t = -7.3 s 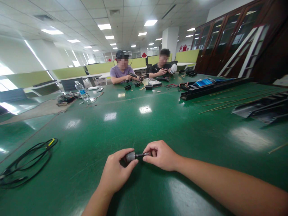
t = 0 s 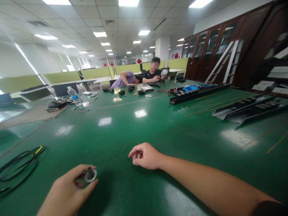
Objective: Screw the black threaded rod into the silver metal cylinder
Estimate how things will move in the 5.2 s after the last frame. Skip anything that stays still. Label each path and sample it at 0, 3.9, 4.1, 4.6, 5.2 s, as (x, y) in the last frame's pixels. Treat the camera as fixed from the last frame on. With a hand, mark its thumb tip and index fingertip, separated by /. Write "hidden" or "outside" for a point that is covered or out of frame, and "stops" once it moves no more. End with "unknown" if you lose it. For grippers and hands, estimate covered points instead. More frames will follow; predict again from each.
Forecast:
silver metal cylinder with black threaded rod: (90, 175) (131, 165) (131, 165) (133, 165) (134, 165)
left hand: (98, 180)/(94, 174) (134, 172)/(133, 164) (133, 172)/(133, 164) (135, 171)/(136, 163) (135, 171)/(136, 162)
right hand: (134, 164)/(128, 159) (168, 130)/(159, 122) (140, 173)/(134, 152) (141, 169)/(135, 164) (140, 167)/(136, 165)

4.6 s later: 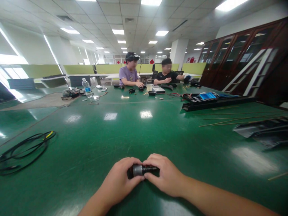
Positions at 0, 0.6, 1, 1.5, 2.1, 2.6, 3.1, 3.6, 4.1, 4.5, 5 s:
silver metal cylinder with black threaded rod: (140, 170) (141, 170) (140, 170) (140, 170) (138, 169) (136, 168) (136, 168) (135, 168) (135, 167) stops
left hand: (141, 178)/(143, 168) (141, 177)/(143, 167) (141, 177)/(143, 167) (140, 176)/(142, 167) (139, 176)/(140, 166) (137, 175)/(139, 165) (137, 175)/(138, 165) (136, 174)/(138, 164) (135, 174)/(137, 164) stops
right hand: (147, 176)/(142, 169) (147, 175)/(143, 171) (147, 174)/(144, 172) (148, 175)/(146, 172) stops

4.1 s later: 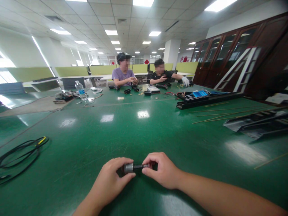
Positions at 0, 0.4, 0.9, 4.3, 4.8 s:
right hand: (144, 170)/(144, 170) (144, 170)/(144, 170) (144, 170)/(144, 170) outside/(139, 208) outside/(139, 208)

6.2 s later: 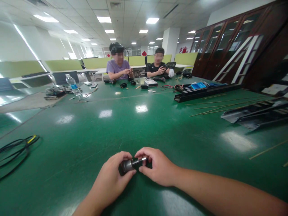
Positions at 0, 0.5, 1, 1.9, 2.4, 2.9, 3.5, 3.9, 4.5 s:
right hand: (142, 170)/(136, 160) (139, 170)/(136, 166) (139, 170)/(137, 167) stops

